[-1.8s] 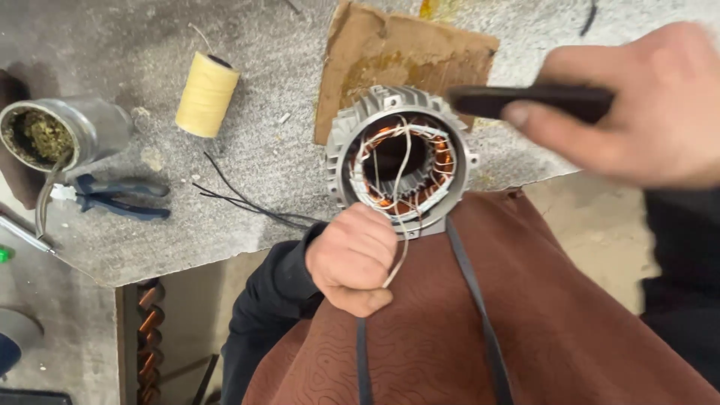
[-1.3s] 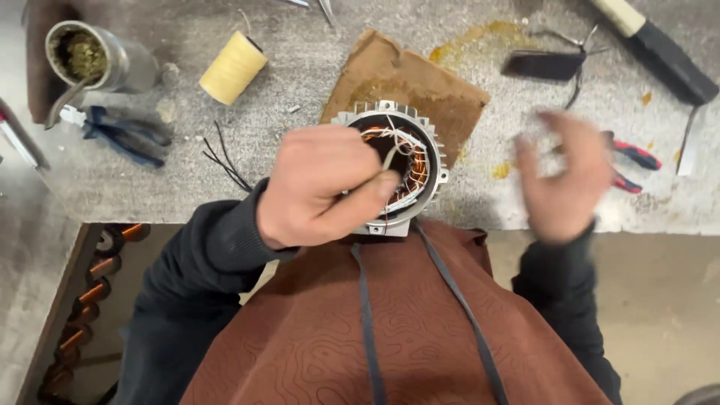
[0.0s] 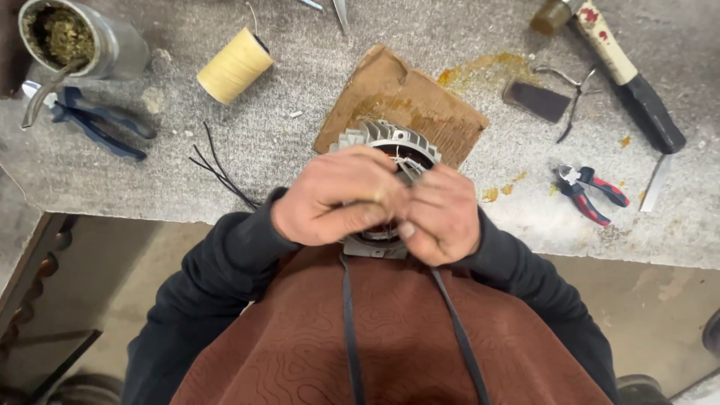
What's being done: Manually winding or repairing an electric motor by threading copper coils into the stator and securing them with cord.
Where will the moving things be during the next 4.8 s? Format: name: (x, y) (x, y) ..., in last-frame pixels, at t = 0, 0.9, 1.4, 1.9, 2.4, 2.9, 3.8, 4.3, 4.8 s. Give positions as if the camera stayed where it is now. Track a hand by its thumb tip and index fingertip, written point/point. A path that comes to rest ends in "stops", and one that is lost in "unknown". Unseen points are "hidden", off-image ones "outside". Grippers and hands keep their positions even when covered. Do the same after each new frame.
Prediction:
finned metal motor stator with copper windings: (385, 186) (391, 207) (375, 199) (361, 195) (365, 195) (365, 187) (359, 202) (371, 203) (381, 192)
length of cream lacing cord: (401, 171) (409, 163) (404, 166) (435, 134) (445, 144) (408, 152) (355, 163) (384, 153) (392, 200)
left hand: (387, 216)/(396, 212) (383, 151)/(379, 152) (377, 145)/(361, 86) (370, 126)/(365, 97) (373, 120)/(367, 92) (369, 117)/(367, 87) (367, 136)/(364, 106) (376, 140)/(367, 109) (377, 142)/(367, 109)
right hand: (404, 221)/(405, 215) (423, 190)/(404, 180) (424, 187)/(413, 180) (381, 167)/(388, 166) (376, 179)/(365, 171) (382, 164)/(384, 163) (366, 160)/(369, 157) (382, 181)/(399, 172) (390, 222)/(392, 199)

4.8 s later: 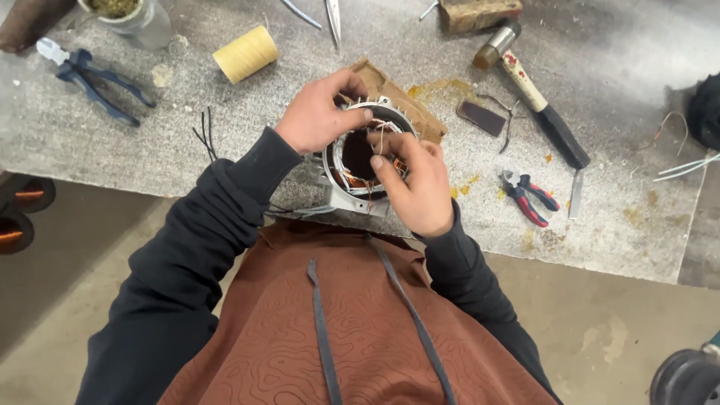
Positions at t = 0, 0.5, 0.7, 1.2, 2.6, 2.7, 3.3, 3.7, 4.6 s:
finned metal motor stator with copper windings: (368, 155) (376, 153) (375, 153) (380, 144) (422, 155) (410, 160) (387, 150) (371, 151) (375, 149)
length of cream lacing cord: (381, 139) (377, 147) (397, 152) (386, 152) (428, 174) (427, 168) (434, 197) (419, 182) (422, 176)
left hand: (368, 115)/(360, 95) (371, 115)/(363, 95) (370, 116)/(363, 94) (365, 108)/(356, 87) (390, 181)/(384, 177) (396, 183)/(389, 179) (392, 222)/(374, 211) (385, 216)/(356, 204) (383, 202)/(351, 183)
right hand: (378, 160)/(381, 139) (373, 189)/(376, 162) (405, 173)/(393, 157) (382, 186)/(369, 150) (429, 190)/(426, 155) (397, 185)/(393, 151) (375, 205)/(373, 181) (380, 211)/(370, 191) (367, 202)/(385, 202)

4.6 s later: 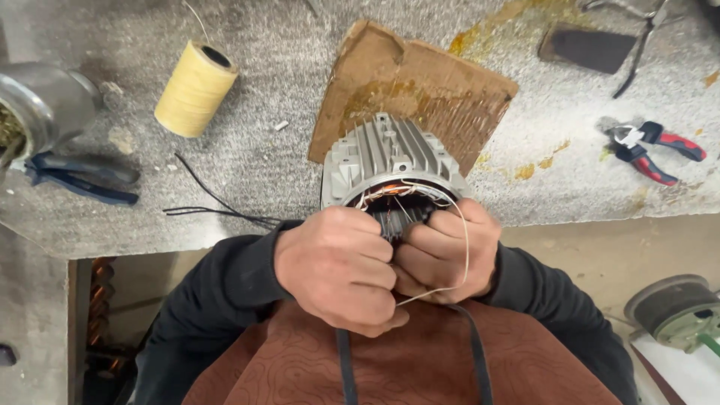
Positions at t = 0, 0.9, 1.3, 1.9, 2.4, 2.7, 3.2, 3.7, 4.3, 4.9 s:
finned metal motor stator with copper windings: (394, 183) (419, 256) (420, 325) (426, 334) (390, 250) (378, 246) (393, 298) (399, 311) (388, 255) (382, 238)
length of cream lacing cord: (466, 253) (485, 198) (484, 218) (512, 231) (481, 209) (472, 212) (424, 137) (427, 159) (439, 174) (414, 162)
left hand: (408, 313)/(360, 296) (395, 264)/(398, 252) (405, 204)/(385, 205) (382, 262)/(370, 258) (408, 256)/(405, 228) (407, 249)/(410, 208) (411, 204)/(419, 187) (406, 176)/(425, 164) (411, 178)/(414, 169) (408, 154)/(405, 148)
right hand: (394, 256)/(417, 259) (437, 264)/(441, 259) (442, 267)/(440, 260) (450, 275)/(447, 269) (421, 262)/(434, 260) (417, 272)/(431, 267) (467, 140)/(484, 194) (495, 259)/(454, 238) (453, 231)/(445, 228) (429, 216)/(453, 205)

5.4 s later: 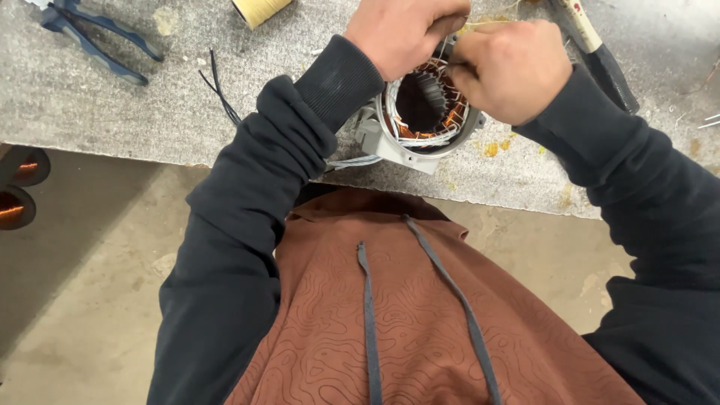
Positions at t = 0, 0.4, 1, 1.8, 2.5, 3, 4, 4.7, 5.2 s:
finned metal motor stator with copper windings: (424, 108) (421, 116) (421, 116) (421, 116) (421, 116) (421, 116) (421, 116) (407, 118) (402, 126)
length of cream lacing cord: (456, 32) (457, 38) (457, 47) (450, 60) (448, 66) (447, 65) (429, 105) (425, 132) (426, 109)
left hand: (459, 22)/(456, 16) (460, 26)/(461, 24) (460, 35)/(461, 31) (463, 40)/(465, 33) (461, 43)/(463, 34) (461, 42)/(463, 34) (458, 40)/(451, 36) (462, 33)/(450, 29) (447, 52)/(447, 41)
right hand: (453, 71)/(464, 62) (470, 74)/(471, 65) (460, 91)/(463, 63) (447, 126)/(469, 99) (413, 128)/(425, 135) (477, 143)/(456, 127) (434, 224)/(452, 205) (427, 92)/(439, 88) (431, 106)/(436, 86)

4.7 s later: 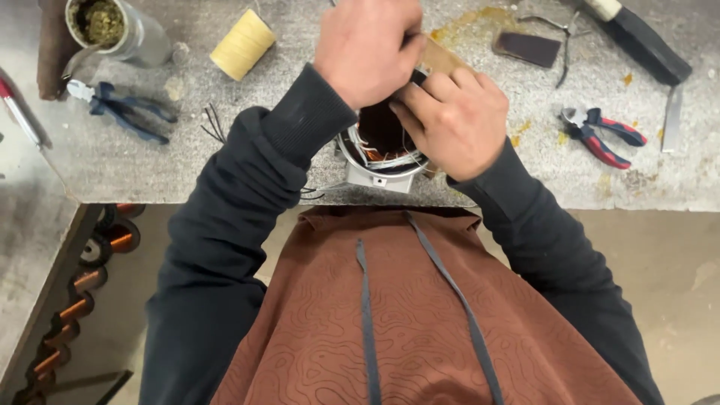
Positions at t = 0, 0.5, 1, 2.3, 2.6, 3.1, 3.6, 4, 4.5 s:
finned metal motor stator with copper windings: (388, 129) (388, 137) (390, 136) (399, 138) (396, 131) (409, 116) stops
length of cream lacing cord: (405, 141) (400, 118) (404, 127) (393, 146) (382, 125) (410, 107) (417, 104) stops
left hand: (422, 33)/(409, 32) (408, 57)/(404, 46) (394, 94)/(400, 54) (396, 89)/(392, 66) (398, 87)/(400, 81) (400, 78)/(402, 70) (394, 79)/(399, 69) (400, 86)/(403, 66) (400, 81)/(404, 65)
right hand: (397, 101)/(407, 95) (410, 112)/(409, 92) (408, 110)/(406, 91) (392, 173)/(406, 169) (365, 180)/(376, 178) (398, 176)/(418, 176) (412, 178)/(433, 179) (417, 167)/(437, 168) (421, 167)/(440, 168)

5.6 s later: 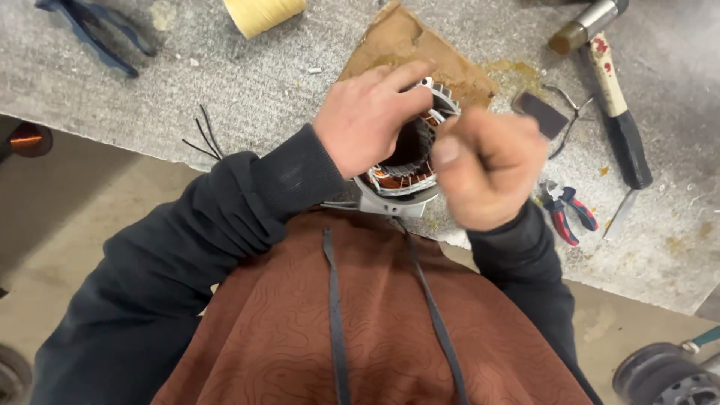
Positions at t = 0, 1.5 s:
length of cream lacing cord: (438, 126) (462, 126)
left hand: (400, 117)/(420, 106) (420, 117)/(417, 108)
right hand: (446, 139)/(451, 162) (476, 73)/(502, 101)

